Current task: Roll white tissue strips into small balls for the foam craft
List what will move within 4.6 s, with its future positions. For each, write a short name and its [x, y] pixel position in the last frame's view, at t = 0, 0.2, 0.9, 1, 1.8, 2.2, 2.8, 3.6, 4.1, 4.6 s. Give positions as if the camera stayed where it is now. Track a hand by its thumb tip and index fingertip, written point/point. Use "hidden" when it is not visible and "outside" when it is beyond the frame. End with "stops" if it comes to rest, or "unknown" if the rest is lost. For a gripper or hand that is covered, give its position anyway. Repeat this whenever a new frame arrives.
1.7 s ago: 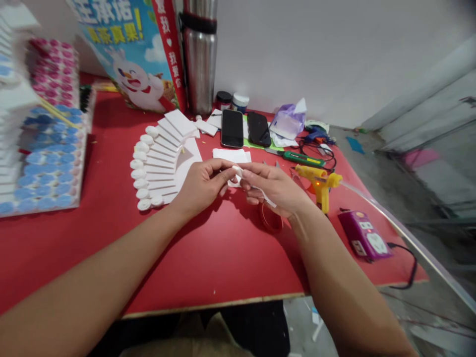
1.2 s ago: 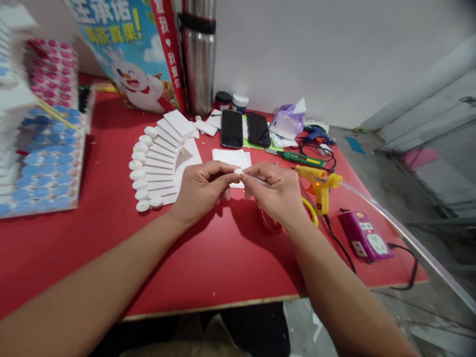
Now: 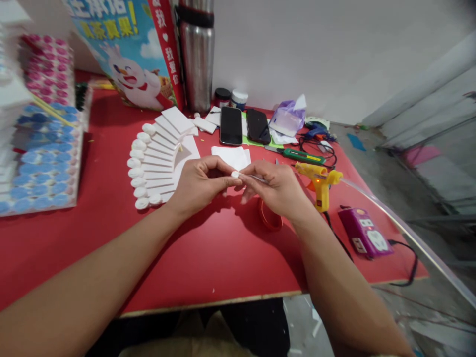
left hand: [244, 180]/[234, 177] [248, 185]/[232, 180] [237, 166]/[241, 168] [237, 168]/[239, 170] [239, 168]/[236, 170] [244, 179]/[236, 176] [242, 174]/[242, 169] [235, 170]/[238, 172] [241, 170]/[238, 171] [246, 177]/[233, 174]
right hand: [236, 177]/[239, 184] [238, 180]/[239, 187] [236, 163]/[237, 175] [248, 150]/[234, 172] [236, 170]/[237, 178] [238, 176]/[234, 183] [240, 175]/[236, 181] [247, 159]/[236, 170] [238, 172]/[239, 182] [239, 175]/[237, 181]

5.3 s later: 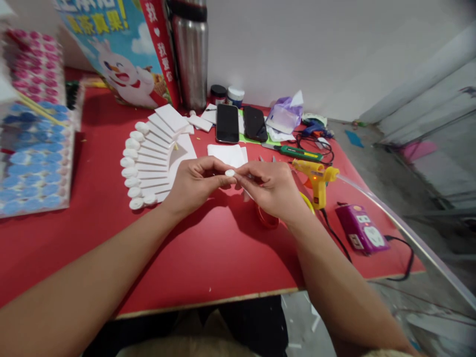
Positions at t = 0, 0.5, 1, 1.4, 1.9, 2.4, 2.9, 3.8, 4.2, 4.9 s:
left hand: [239, 178]/[234, 175] [235, 170]/[234, 165] [235, 170]/[235, 167] [237, 168]/[232, 166] [237, 172]/[229, 169] [241, 186]/[226, 177] [240, 173]/[237, 169] [243, 175]/[229, 169] stops
right hand: [234, 177]/[232, 184] [246, 149]/[236, 167] [241, 159]/[236, 172] [231, 167]/[231, 172] [236, 173]/[236, 179] [240, 181]/[236, 187] [236, 174]/[237, 180] [239, 174]/[240, 177] [241, 178]/[238, 181] [237, 160]/[242, 174]

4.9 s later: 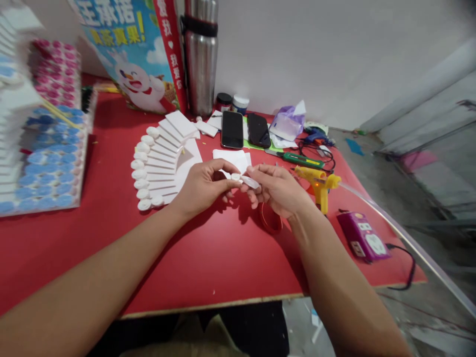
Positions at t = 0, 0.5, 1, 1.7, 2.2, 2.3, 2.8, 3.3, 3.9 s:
left hand: [245, 181]/[238, 175] [247, 182]/[235, 176] [249, 192]/[232, 180] [247, 180]/[243, 179] [248, 177]/[242, 177] [248, 178]/[241, 177] [248, 180]/[244, 177] [234, 172]/[237, 176] [246, 179]/[239, 180]
right hand: [243, 166]/[247, 179] [240, 176]/[245, 181] [242, 185]/[242, 191] [241, 172]/[246, 183] [241, 174]/[247, 178] [242, 175]/[247, 179] [245, 180]/[244, 182] [254, 170]/[253, 172] [243, 180]/[248, 179]

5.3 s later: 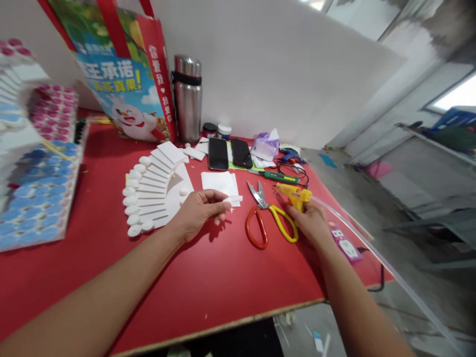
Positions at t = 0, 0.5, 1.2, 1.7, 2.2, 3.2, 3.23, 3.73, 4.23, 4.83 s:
white tissue ball: [231, 200] [226, 195] [223, 194] [224, 194] stops
yellow hot glue gun: [295, 196] [286, 188] [265, 206] [266, 203] [268, 205] [267, 202] [268, 201] [301, 194] [300, 195] [295, 195]
left hand: [233, 205]/[227, 200] [229, 198]/[222, 196] stops
right hand: [288, 205]/[293, 212] [276, 195]/[271, 207] [253, 213]/[258, 226] [254, 210]/[262, 228] [254, 212]/[260, 227] [255, 208]/[263, 224] [255, 207]/[264, 224] [289, 196]/[288, 203] [287, 201]/[296, 208] [249, 195]/[243, 192]

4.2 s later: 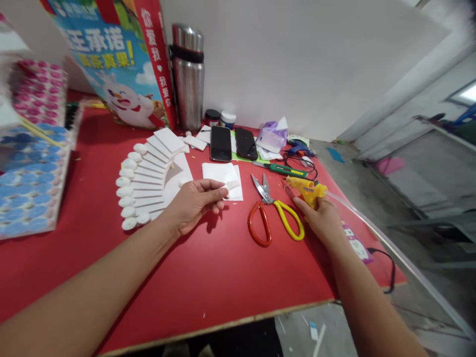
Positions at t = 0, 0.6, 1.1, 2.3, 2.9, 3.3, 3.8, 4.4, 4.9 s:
white tissue ball: [230, 185] [228, 184] [228, 185] [228, 186] [223, 187] [220, 188] [221, 190] [220, 187] [221, 191]
left hand: [233, 191]/[225, 190] [233, 188]/[224, 189] [232, 189]/[226, 189] [231, 187]/[222, 190] [232, 194]/[218, 193] [230, 196]/[213, 193] [231, 196]/[213, 195] [231, 192]/[212, 194] [235, 196]/[212, 199]
right hand: [294, 196]/[302, 203] [253, 189]/[247, 186] [235, 186]/[230, 187] [233, 188]/[225, 186] [233, 192]/[222, 190] [232, 198]/[219, 188] stops

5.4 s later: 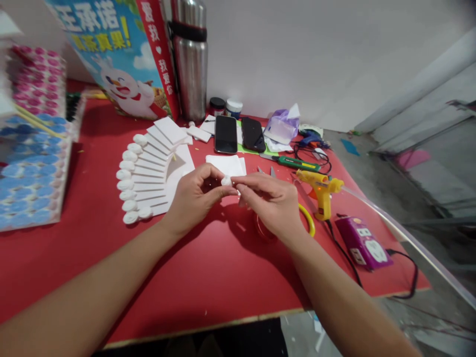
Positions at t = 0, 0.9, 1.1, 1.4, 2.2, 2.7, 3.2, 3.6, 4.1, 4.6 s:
white tissue ball: [227, 181] [229, 180] [233, 179] [232, 182] [232, 182] [228, 183] [234, 183] [235, 182] [242, 192] [241, 189]
scissors with red and yellow handles: [277, 204] [277, 204] [275, 199] [277, 202] [258, 204] [250, 203] [254, 205] [275, 191] [273, 196] [280, 192]
left hand: [236, 188]/[224, 186] [237, 182]/[233, 179] [238, 181]/[235, 184] [232, 185]/[233, 177] [230, 184]/[230, 178] [234, 186]/[231, 181] [234, 185]/[229, 180] [233, 185]/[235, 176] [247, 199]/[243, 187] [242, 196]/[242, 184]
right hand: [241, 187]/[231, 184] [267, 196]/[274, 188] [274, 213]/[283, 203] [277, 214]/[284, 202] [242, 233]/[255, 193] [234, 231]/[248, 193] [243, 215]/[250, 196] [261, 200]/[270, 184] [273, 202]/[278, 188] [264, 203]/[277, 187]

